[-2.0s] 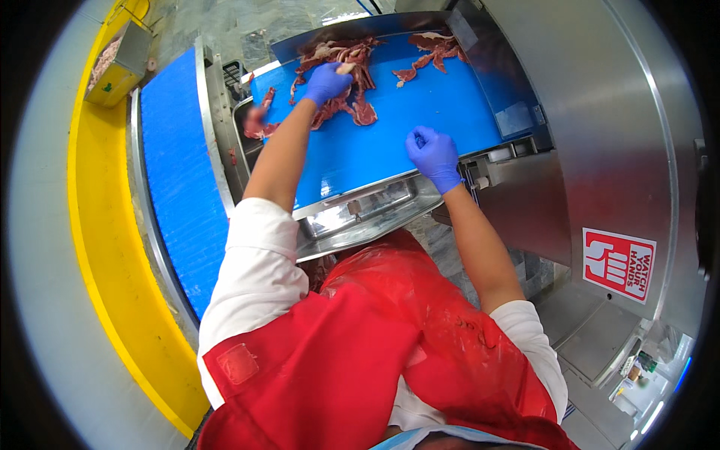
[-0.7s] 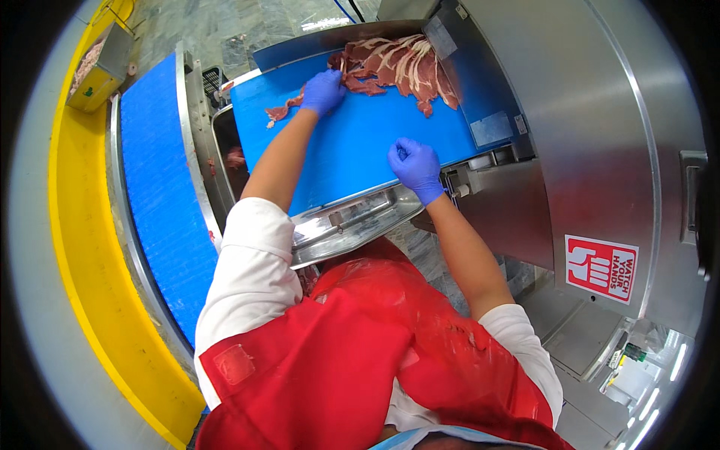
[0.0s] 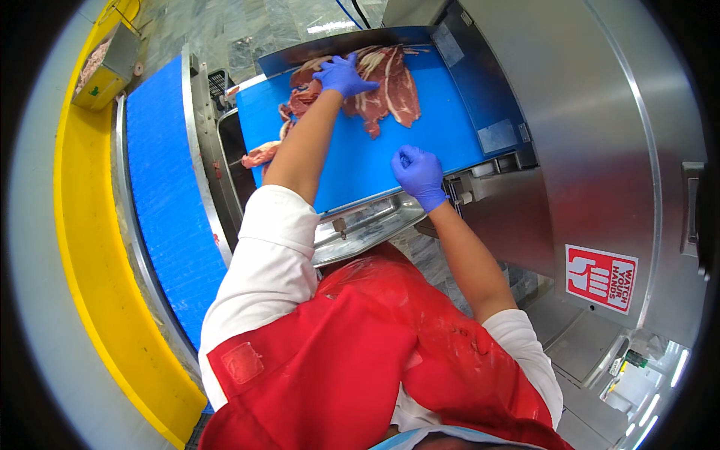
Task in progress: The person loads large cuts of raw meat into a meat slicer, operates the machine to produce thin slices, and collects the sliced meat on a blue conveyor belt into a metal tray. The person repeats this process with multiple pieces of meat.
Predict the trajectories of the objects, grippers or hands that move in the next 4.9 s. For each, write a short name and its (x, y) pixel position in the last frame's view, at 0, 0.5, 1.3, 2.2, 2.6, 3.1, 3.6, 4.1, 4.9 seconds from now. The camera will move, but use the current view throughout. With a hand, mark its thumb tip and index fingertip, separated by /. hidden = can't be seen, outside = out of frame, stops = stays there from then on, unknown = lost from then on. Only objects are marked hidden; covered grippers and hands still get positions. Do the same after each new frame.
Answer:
fan of fat-edged meat slices: (369, 85) (337, 129) (291, 174) hidden hidden hidden hidden hidden hidden
small stack of meat slices: hidden hidden (441, 65) (441, 65) (366, 74) (336, 81) (285, 144) (240, 185) hidden
left hand: (366, 82)/(346, 52) (335, 139)/(334, 124) (285, 154)/(277, 126) (286, 121)/(278, 111) (352, 88)/(322, 65) (333, 95)/(300, 79) (279, 162)/(268, 154) (245, 189)/(224, 185) (200, 205)/(194, 197)

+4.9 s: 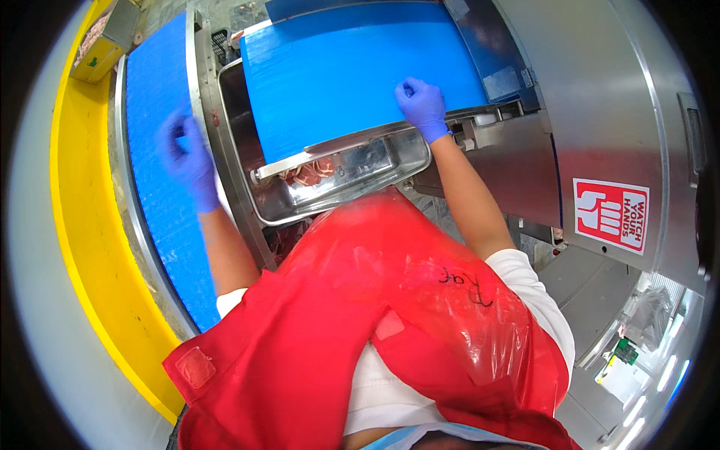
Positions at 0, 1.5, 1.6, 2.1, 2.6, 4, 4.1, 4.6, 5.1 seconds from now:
left hand: (198, 119)/(193, 110) (369, 125)/(365, 112) (368, 119)/(363, 106) (367, 125)/(362, 115) (368, 118)/(362, 110) (378, 91)/(374, 89) (380, 90)/(376, 87) (382, 94)/(377, 93) (376, 115)/(371, 112)
right hand: (401, 85)/(404, 90) (404, 87)/(407, 92) (404, 84)/(405, 89) (402, 88)/(405, 95) (405, 83)/(407, 87) (402, 71)/(405, 72) (393, 74)/(396, 74) (387, 73)/(389, 70) (410, 85)/(415, 88)

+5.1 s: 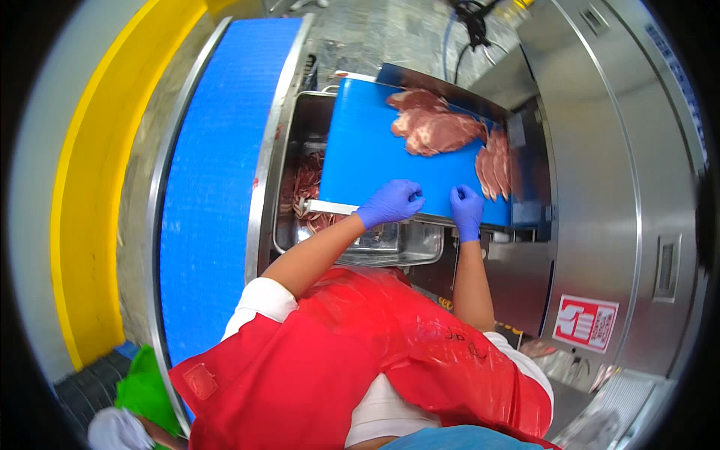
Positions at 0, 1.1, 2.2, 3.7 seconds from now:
batch of lean meat slices: (435, 126) (411, 131) hidden hidden
large stack of meat slices: hidden hidden (573, 202) (531, 181)
left hand: (424, 202)/(419, 198) (404, 128)/(396, 99) (479, 159)/(458, 138) (552, 201)/(559, 178)
right hand: (456, 189)/(457, 192) (494, 204)/(491, 205) (541, 221)/(538, 223) (551, 227)/(549, 230)

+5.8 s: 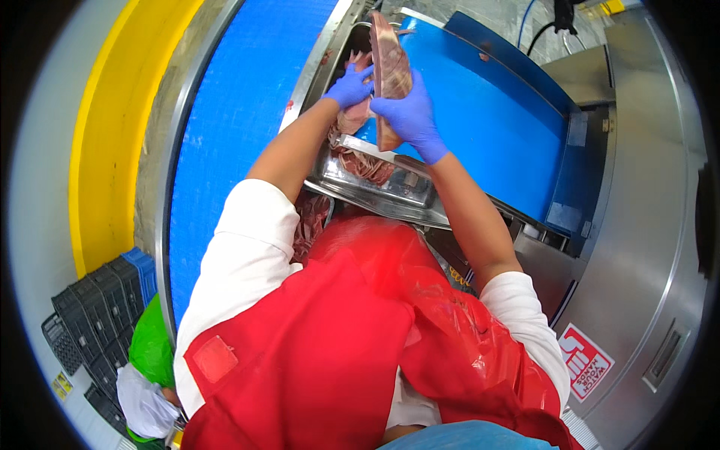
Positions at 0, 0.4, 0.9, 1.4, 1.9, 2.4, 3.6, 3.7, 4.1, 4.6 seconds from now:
large stack of meat slices: (354, 103) (370, 149) (370, 149) (370, 149) (370, 149) (370, 149) (370, 149) (370, 149) (370, 149) hidden
flat end piece of raw meat: (390, 77) (462, 76) (367, 164) (435, 267) (385, 358) (384, 355) hidden hidden (491, 376) (450, 378)
left hand: (380, 83)/(380, 63) (339, 83)/(351, 69) (377, 171)/(382, 157) (420, 237)/(420, 228) (372, 233)/(366, 233) (431, 257)/(426, 254) (469, 303)/(461, 298) (483, 307)/(477, 302) (461, 314)/(453, 310) (470, 326)/(463, 323)
right hand: (384, 89)/(400, 64) (429, 114)/(463, 56) (375, 206)/(400, 155) (428, 275)/(441, 264) (384, 352)/(384, 352) (380, 350)/(375, 352) (470, 379)/(467, 376) (484, 379)/(483, 375) (487, 381)/(489, 378) (443, 380)/(441, 379)

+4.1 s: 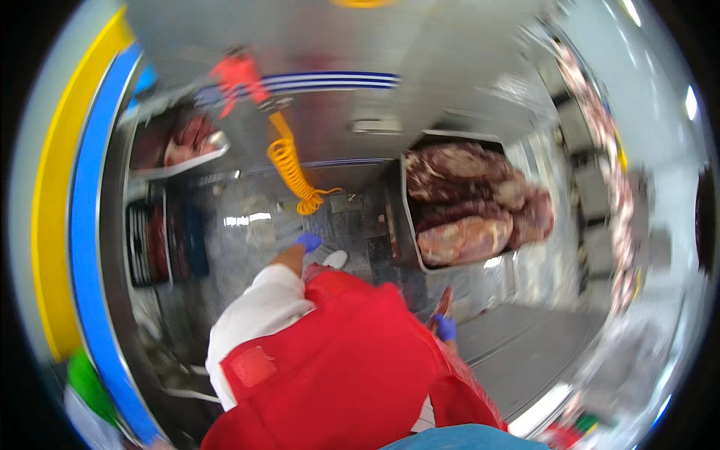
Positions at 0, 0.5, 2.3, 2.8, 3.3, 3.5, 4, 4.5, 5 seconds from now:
flat end piece of raw meat: (442, 308) (396, 345) (574, 230) (574, 192) (542, 156) (527, 126) (481, 52) (481, 52) (462, 45)
left hand: (323, 244)/(316, 247) (331, 245)/(324, 248) (581, 229)/(577, 226) (580, 187)/(575, 184) (544, 150)/(536, 146) (526, 116)/(522, 116) (468, 57)/(454, 60) (492, 87)/(487, 84) (465, 48)/(456, 38)
right hand: (437, 316)/(444, 313) (387, 349)/(391, 354) (548, 278)/(547, 279) (536, 283)/(535, 285) (567, 165)/(565, 165) (570, 130)/(567, 130) (582, 72)/(579, 68) (526, 9)/(527, 9) (569, 67)/(568, 67)

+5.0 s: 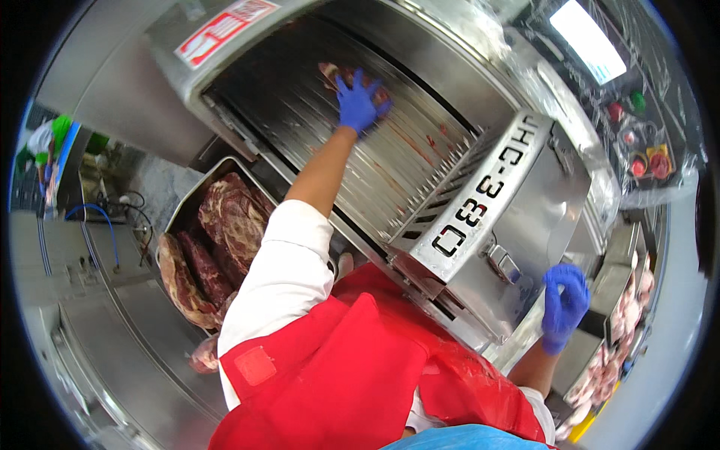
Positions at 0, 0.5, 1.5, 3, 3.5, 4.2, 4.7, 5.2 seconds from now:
flat end piece of raw meat: (354, 88) (343, 86) (345, 47) (273, 83) (273, 83) hidden hidden hidden
large marbled cut of raw meat: (234, 219) (234, 219) (234, 219) (234, 219) (234, 219) (260, 243) (261, 245) (257, 237)
left hand: (387, 101)/(377, 78) (361, 102)/(350, 76) (357, 59)/(339, 34) (185, 352)/(189, 350) (192, 258)/(196, 254) (241, 189)/(233, 187) (235, 188)/(227, 187) (232, 223)/(233, 234)
right hand: (549, 278)/(549, 277) (512, 319)/(516, 313) (518, 325)/(519, 323) (312, 295)/(313, 292) (320, 263)/(321, 266) (310, 259)/(306, 263) stops

